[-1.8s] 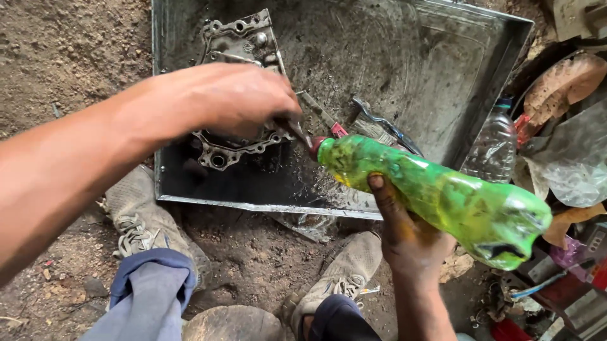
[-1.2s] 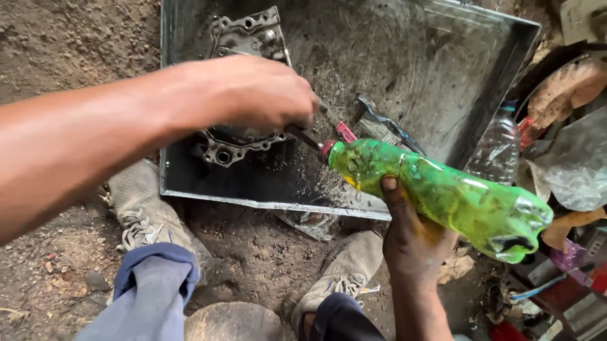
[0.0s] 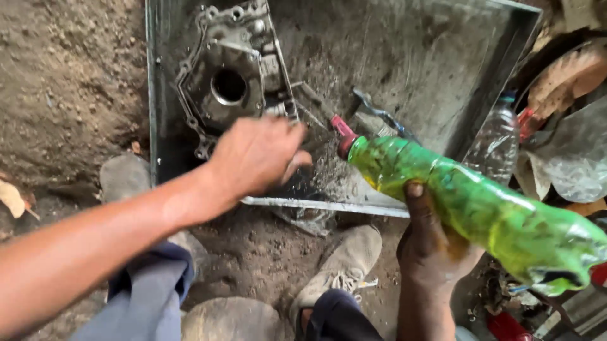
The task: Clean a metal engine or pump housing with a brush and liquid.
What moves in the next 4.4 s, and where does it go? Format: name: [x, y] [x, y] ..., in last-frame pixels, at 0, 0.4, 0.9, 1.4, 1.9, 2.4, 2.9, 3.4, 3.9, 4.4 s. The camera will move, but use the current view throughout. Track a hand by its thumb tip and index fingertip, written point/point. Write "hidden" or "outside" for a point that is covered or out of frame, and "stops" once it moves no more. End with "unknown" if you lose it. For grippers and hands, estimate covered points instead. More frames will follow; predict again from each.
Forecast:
metal pump housing: [237, 81] [237, 81] [252, 76] [241, 93] [330, 119] [262, 101] [240, 101] [241, 97] [239, 97] [246, 99]
green plastic bottle: [476, 210] [471, 218] [481, 219] [468, 221] [508, 232] [496, 250] [468, 236] [468, 238] [465, 243] [457, 242]
small dark-handled paintbrush: [300, 143] [294, 164] stops
left hand: [307, 162]/[287, 139] [286, 117]/[283, 116] [272, 133]/[292, 110] [228, 111]/[186, 80] [282, 148]/[296, 117] [241, 115]/[214, 70] [229, 121]/[202, 78] [219, 111]/[203, 70] [206, 106]/[203, 60] [214, 109]/[207, 65]
right hand: [411, 187]/[430, 183] [416, 203]/[441, 185] [424, 203]/[455, 184] [400, 196]/[415, 190] [481, 231]/[487, 202] [454, 228]/[459, 215] [410, 212]/[432, 199] [407, 217]/[434, 201] [396, 218]/[418, 195] [387, 218]/[412, 196]

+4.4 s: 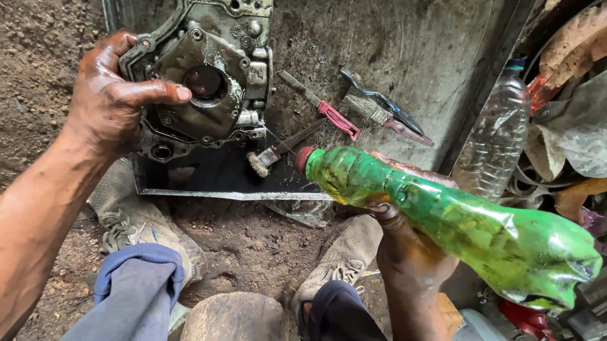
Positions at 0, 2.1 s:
metal pump housing: [202, 81] [206, 66]
green plastic bottle: [453, 224] [483, 219]
left hand: [184, 97]/[174, 51] [197, 118]/[146, 79]
right hand: [376, 202]/[404, 177] [519, 294]/[506, 276]

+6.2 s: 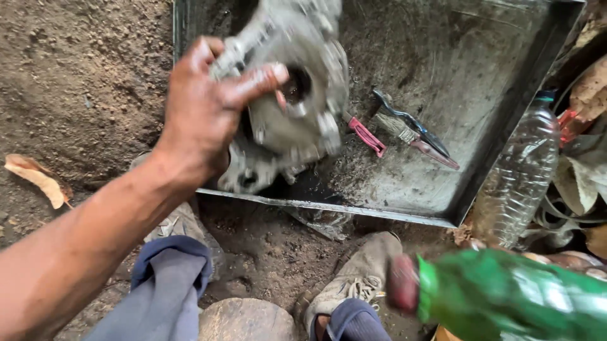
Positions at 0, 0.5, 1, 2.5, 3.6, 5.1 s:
metal pump housing: [283, 90] [286, 35] [354, 80] [308, 204] [323, 223] [341, 187]
green plastic bottle: hidden [543, 258] [442, 201] [417, 202] stops
left hand: [279, 77]/[251, 68] [284, 87]/[263, 50] [268, 147]/[245, 90] [308, 193]/[315, 125] [324, 227]/[327, 129] [294, 210]/[307, 168]

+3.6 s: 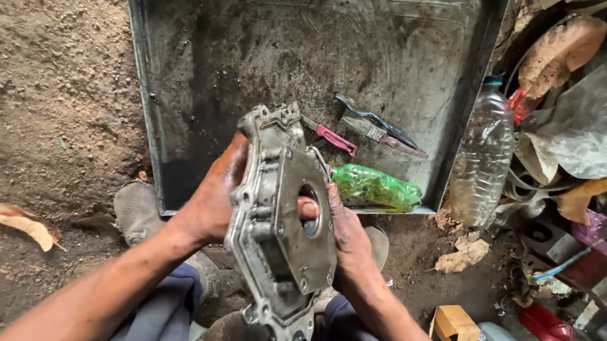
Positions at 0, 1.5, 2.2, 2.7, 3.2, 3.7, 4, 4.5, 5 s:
metal pump housing: [285, 218] [292, 184] [208, 151] [207, 116] [188, 117] stops
green plastic bottle: [376, 187] [376, 187] [376, 187] [363, 192] [287, 217] [220, 221] [218, 221] [236, 221] [232, 233]
left hand: [282, 220]/[274, 130] [248, 208]/[260, 168] [209, 167]/[226, 153] [196, 123]/[199, 104] [209, 188]/[174, 161] [205, 175]/[204, 163] [204, 165]/[214, 164] [193, 191]/[189, 175] [216, 173]/[225, 181]
right hand: [335, 190]/[300, 198] [377, 192]/[357, 214] [394, 199]/[371, 212] [383, 183]/[379, 188] [340, 200]/[352, 165] [274, 205]/[295, 178] [278, 202]/[300, 173] [286, 203]/[303, 187] [283, 217]/[297, 194]

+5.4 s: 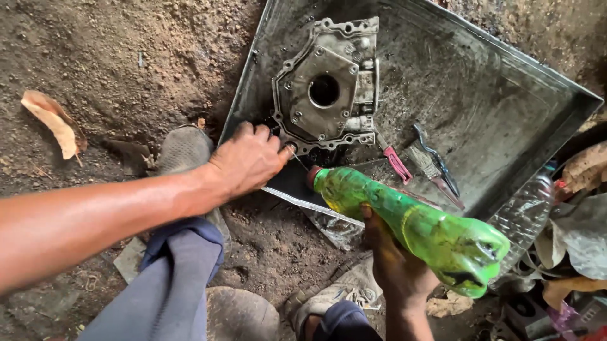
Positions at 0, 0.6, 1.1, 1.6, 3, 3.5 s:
green plastic bottle: [412, 225] [417, 226] [425, 234] [425, 236] [433, 240] [454, 230]
left hand: [272, 160]/[282, 147] [273, 157]/[268, 159] [269, 166]/[283, 145] [291, 157]/[283, 164] [266, 159]/[272, 146] [259, 169]/[280, 147]
right hand: [370, 219]/[393, 204] [373, 217]/[397, 208] [376, 220]/[394, 211] [376, 221]/[399, 208] [388, 226]/[420, 216] [430, 230]/[445, 211]

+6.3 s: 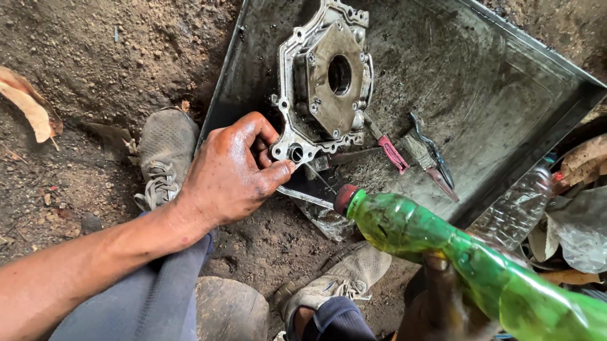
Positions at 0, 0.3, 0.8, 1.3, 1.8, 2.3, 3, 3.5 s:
metal pump housing: [324, 81] [319, 77] [317, 80] [314, 72] [317, 67] [311, 60] [328, 70] [327, 79]
green plastic bottle: hidden [449, 204] [461, 207] stops
blue and black toothbrush: [432, 150] [432, 150] [432, 150] [470, 153] outside [573, 95] [327, 159] [324, 172]
left hand: [289, 168]/[271, 149] [283, 167]/[265, 149] [273, 162]/[256, 143] [254, 127]/[248, 105] [259, 132]/[253, 116] [250, 115]/[242, 103] [270, 118]/[261, 105] [281, 129]/[269, 115]

